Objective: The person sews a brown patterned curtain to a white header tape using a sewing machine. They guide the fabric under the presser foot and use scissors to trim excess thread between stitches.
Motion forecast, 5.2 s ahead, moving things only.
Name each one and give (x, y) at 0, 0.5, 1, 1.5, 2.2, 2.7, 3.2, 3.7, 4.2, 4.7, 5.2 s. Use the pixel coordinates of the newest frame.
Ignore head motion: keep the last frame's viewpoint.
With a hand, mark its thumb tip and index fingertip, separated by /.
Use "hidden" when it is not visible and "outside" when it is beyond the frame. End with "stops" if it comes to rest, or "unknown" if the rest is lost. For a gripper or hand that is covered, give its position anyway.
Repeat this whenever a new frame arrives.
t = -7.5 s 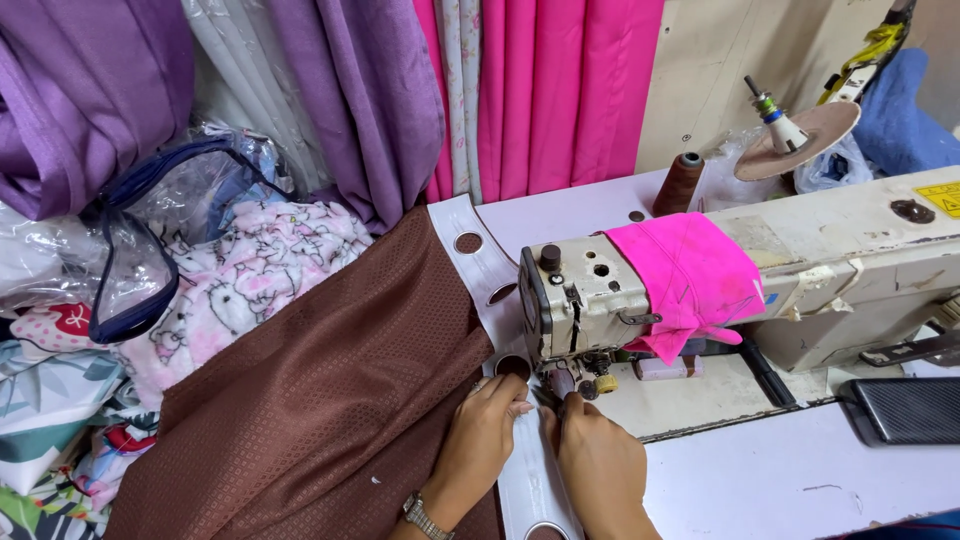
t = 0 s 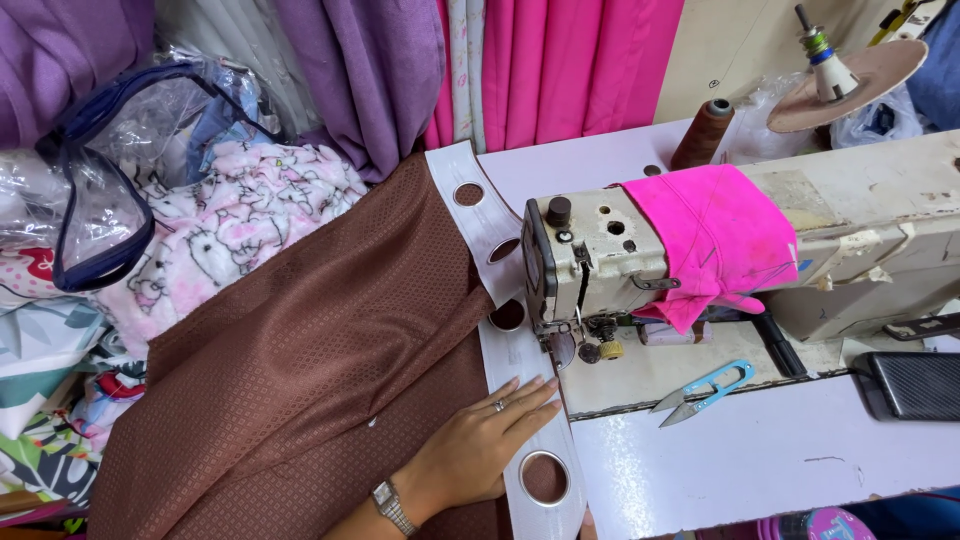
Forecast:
blue-handled thread snips: (705, 391) (705, 391) (705, 391) (703, 402) (613, 414) (576, 399) (575, 396) (573, 394) stops
left hand: (498, 440)/(560, 405) (507, 378)/(531, 356) (521, 351)/(517, 347) (390, 416)/(376, 409) (527, 349)/(529, 341) stops

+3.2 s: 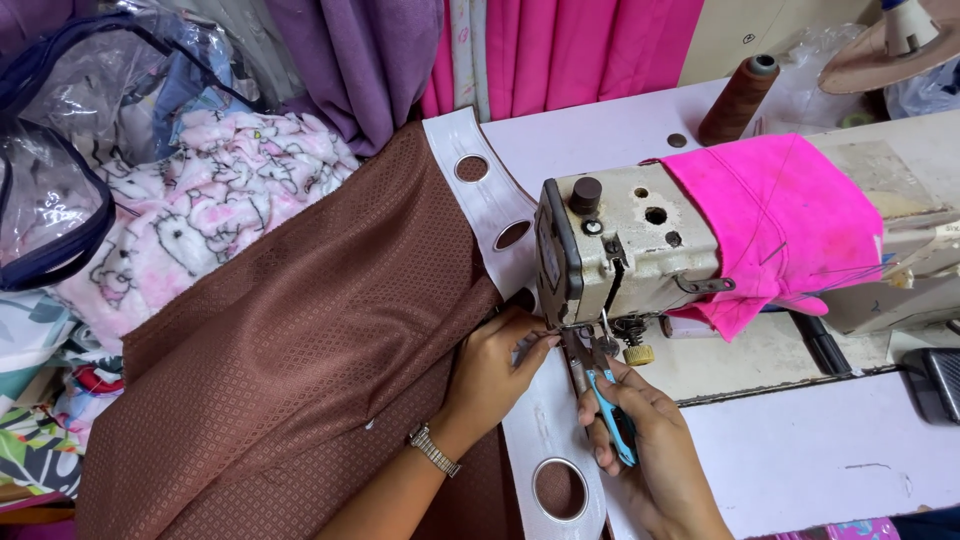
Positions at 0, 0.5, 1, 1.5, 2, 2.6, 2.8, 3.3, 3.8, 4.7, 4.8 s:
blue-handled thread snips: (603, 395) (601, 392) (601, 391) (598, 391) (595, 393) (596, 397) (604, 394) (590, 396) (648, 375) stops
left hand: (552, 339)/(550, 332) (550, 339)/(552, 328) (550, 339)/(552, 328) (548, 339)/(552, 328) (546, 339)/(551, 327) (548, 337)/(551, 327) (548, 339)/(549, 330) (553, 334)/(541, 322) (563, 334)/(527, 300) stops
right hand: (601, 376)/(586, 369) (598, 373)/(593, 373) (595, 370)/(589, 372) (586, 366)/(584, 368) (582, 366)/(585, 370) (581, 377)/(580, 370) (591, 374)/(584, 361) (576, 379)/(574, 370) (628, 372)/(624, 353) (634, 365)/(626, 346) (636, 365)/(627, 343)

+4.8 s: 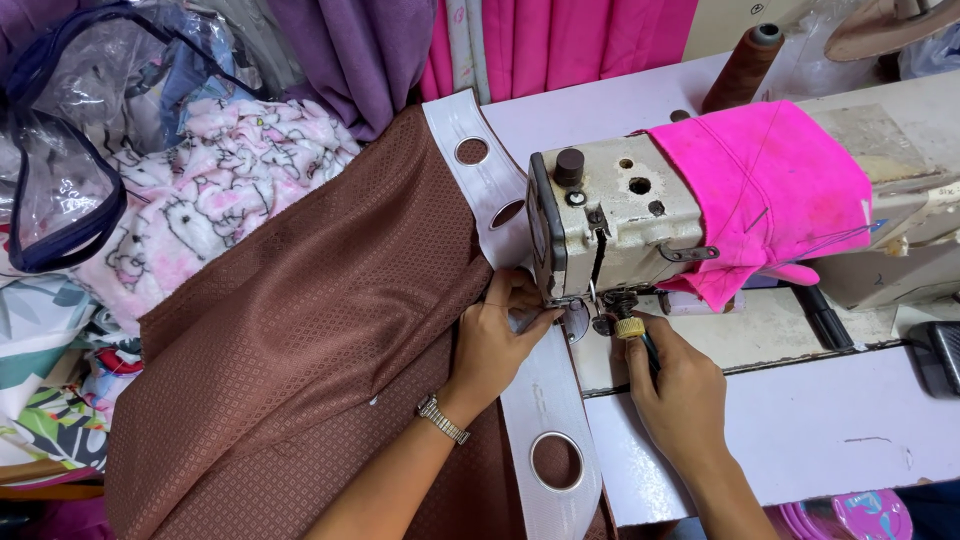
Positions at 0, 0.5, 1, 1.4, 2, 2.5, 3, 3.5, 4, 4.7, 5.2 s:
blue-handled thread snips: (646, 349) (625, 349) (620, 348) (622, 348) (612, 357) (605, 354) (600, 361) (598, 356) (602, 354) (598, 358) (622, 357)
right hand: (640, 344)/(631, 323) (616, 351)/(620, 363) (614, 351)/(619, 362) (615, 353)/(625, 372) (602, 354)/(596, 361) (598, 352)/(587, 342) (593, 348)/(585, 356) (596, 345)/(570, 341) (599, 345)/(575, 341) (590, 344)/(587, 366) (612, 357)/(600, 353)

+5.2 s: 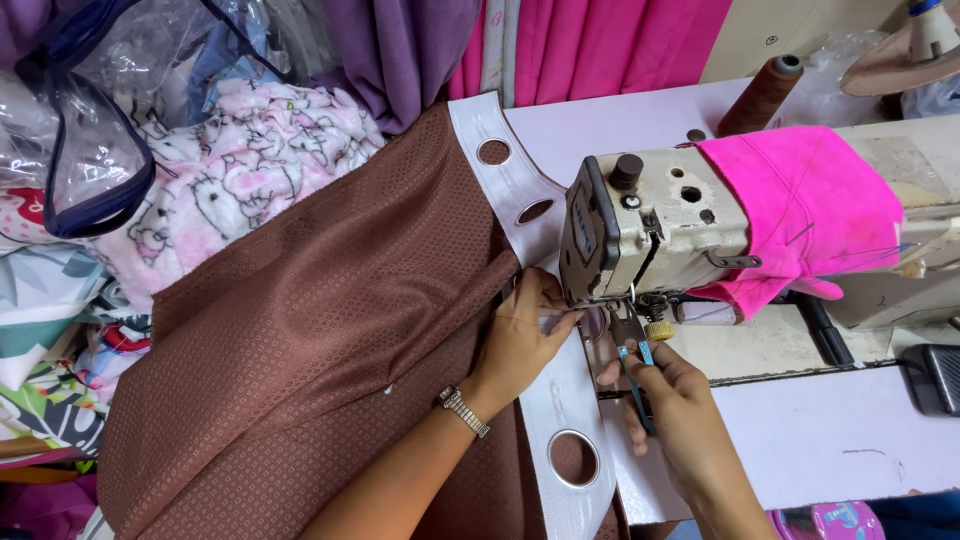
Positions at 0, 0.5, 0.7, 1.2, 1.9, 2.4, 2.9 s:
blue-handled thread snips: (634, 363) (646, 344) (660, 347) stops
left hand: (581, 316)/(558, 298) (569, 329)/(556, 316) (572, 406)/(575, 379) (601, 356)/(551, 304) outside/(627, 480) (593, 394)/(597, 413) (547, 379)/(568, 385)
right hand: (630, 361)/(618, 357) (638, 361)/(663, 345) (634, 378)/(626, 364) (642, 418)/(624, 405) (586, 496)/(571, 495) (686, 450)/(676, 446) (680, 373)/(688, 369)

